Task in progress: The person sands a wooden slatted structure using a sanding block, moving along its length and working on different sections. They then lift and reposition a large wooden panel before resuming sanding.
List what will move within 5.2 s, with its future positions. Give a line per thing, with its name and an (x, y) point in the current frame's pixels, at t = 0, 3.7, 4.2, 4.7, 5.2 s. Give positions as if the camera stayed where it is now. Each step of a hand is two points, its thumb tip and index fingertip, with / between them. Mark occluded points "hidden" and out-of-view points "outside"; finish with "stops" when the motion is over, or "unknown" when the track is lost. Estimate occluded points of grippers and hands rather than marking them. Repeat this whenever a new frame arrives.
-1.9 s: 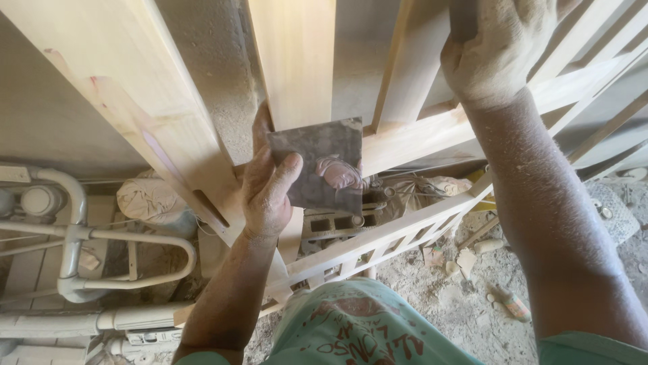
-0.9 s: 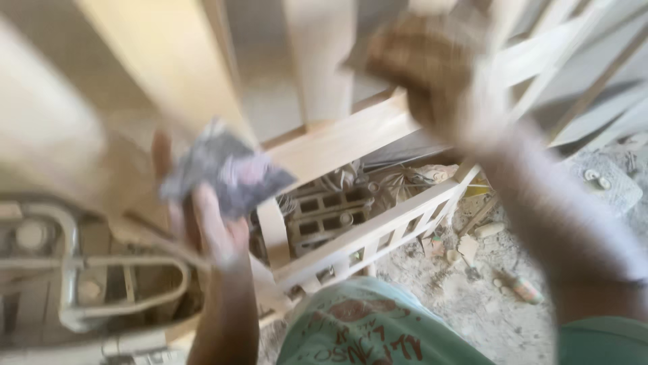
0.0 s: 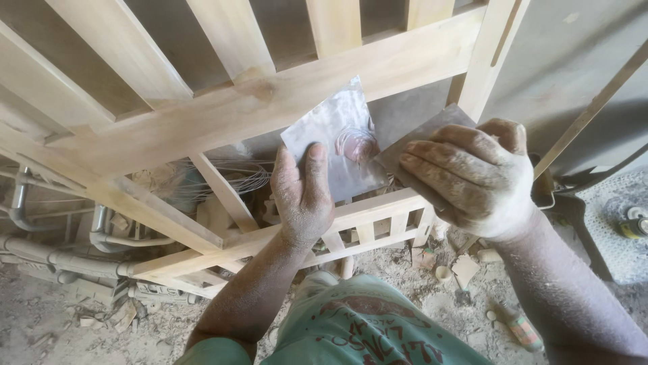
metal plate with pink putty: (334, 145) (233, 80) (231, 84) (202, 90) (385, 36)
flat metal scraper blade: (425, 152) hidden outside (344, 17) (509, 67)
left hand: (316, 153)/(320, 148) (203, 67)/(225, 38) (201, 71)/(229, 50) (188, 94)/(181, 73) (355, 56)/(353, 36)

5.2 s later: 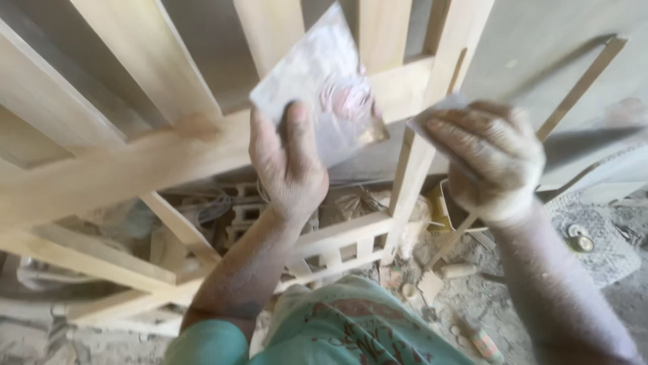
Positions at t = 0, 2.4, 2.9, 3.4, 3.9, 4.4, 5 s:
metal plate with pink putty: (322, 93) (271, 53) (272, 47) (272, 55) (337, 86) (398, 108) (375, 105)
flat metal scraper blade: (446, 132) hidden hidden hidden outside (466, 145) (447, 148)
left hand: (291, 112)/(287, 92) (247, 64)/(240, 46) (248, 59)/(245, 47) (252, 65)/(247, 49) (314, 109)/(310, 95) (379, 113)/(380, 102) (358, 105)/(358, 91)

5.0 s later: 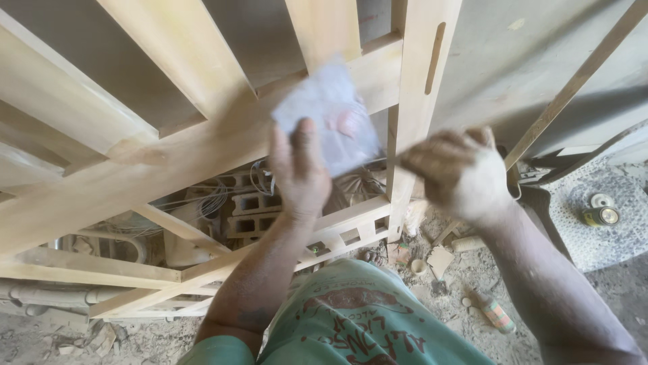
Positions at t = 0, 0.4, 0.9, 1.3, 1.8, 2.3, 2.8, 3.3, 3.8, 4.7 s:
metal plate with pink putty: (328, 120) (287, 82) (303, 94) (290, 90) (311, 95) (292, 76) (289, 77) (299, 93) (282, 72) (288, 76)
flat metal scraper blade: (420, 162) (440, 53) (419, 86) (428, 90) (392, 153) (437, 53) (428, 74) (415, 109) (427, 81) (378, 119)
left hand: (307, 123)/(309, 104) (263, 91)/(268, 88) (258, 64)/(262, 61) (266, 92)/(268, 71) (285, 114)/(286, 95) (257, 65)/(268, 67) (253, 69)/(256, 61) (251, 74)/(257, 63) (252, 66)/(254, 49) (259, 75)/(267, 62)
right hand: (424, 147)/(405, 152) (414, 61)/(416, 51) (403, 96)/(394, 74) (439, 104)/(412, 91) (379, 145)/(362, 150) (420, 64)/(413, 53) (408, 89)/(402, 77) (401, 124)/(395, 107) (438, 96)/(429, 55) (384, 124)/(376, 103)

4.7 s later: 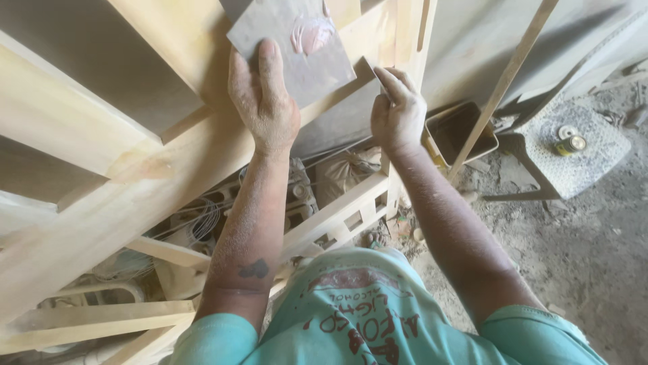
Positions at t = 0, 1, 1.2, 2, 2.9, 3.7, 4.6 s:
metal plate with pink putty: (296, 49) (311, 137) (312, 128) (169, 121) (190, 118) (132, 164) (26, 260)
flat metal scraper blade: (383, 83) (388, 164) (422, 129) (356, 33) (333, 61) (318, 83) (328, 102)
left hand: (266, 52)/(269, 38) (286, 164)/(273, 150) (296, 155)/(280, 141) (113, 122)/(141, 112) (132, 105)/(159, 88) (76, 162)/(100, 125) outside
right hand: (390, 87)/(378, 66) (389, 162)/(368, 152) (420, 151)/(412, 132) (369, 43)/(355, 20) (343, 71)/(331, 39) (327, 84)/(307, 71) (339, 88)/(315, 74)

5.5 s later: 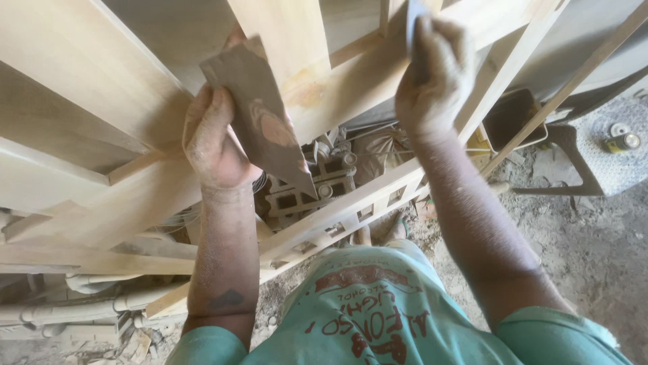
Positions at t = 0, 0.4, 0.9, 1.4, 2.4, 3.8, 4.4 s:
metal plate with pink putty: (258, 114) (261, 115) (255, 121) (305, 201) (452, 264) (381, 158) (382, 157)
flat metal scraper blade: (415, 35) (403, 76) (395, 88) (393, 200) (465, 296) (438, 164) (440, 166)
left hand: (220, 101)/(243, 74) (221, 98)/(241, 54) (214, 103)/(238, 71) (269, 230)/(254, 216) (445, 263)/(448, 248) (378, 155)/(380, 149) (378, 152)/(382, 148)
right hand: (433, 38)/(425, 9) (404, 67)/(397, 61) (396, 88)/(385, 83) (392, 215)/(378, 202) (466, 297)/(459, 288) (432, 168)/(439, 161) (437, 168)/(441, 164)

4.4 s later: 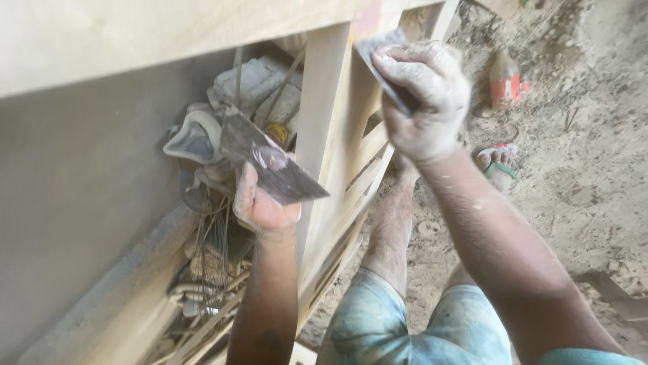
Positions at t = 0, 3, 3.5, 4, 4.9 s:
metal plate with pink putty: (265, 159) (272, 157) (266, 158) (256, 151) (549, 297)
flat metal scraper blade: (385, 63) hidden (420, 55) (412, 75) (599, 276)
left hand: (245, 168)/(247, 142) (252, 165)/(244, 148) (243, 169)/(243, 138) (236, 168)/(237, 138) (507, 281)/(500, 249)

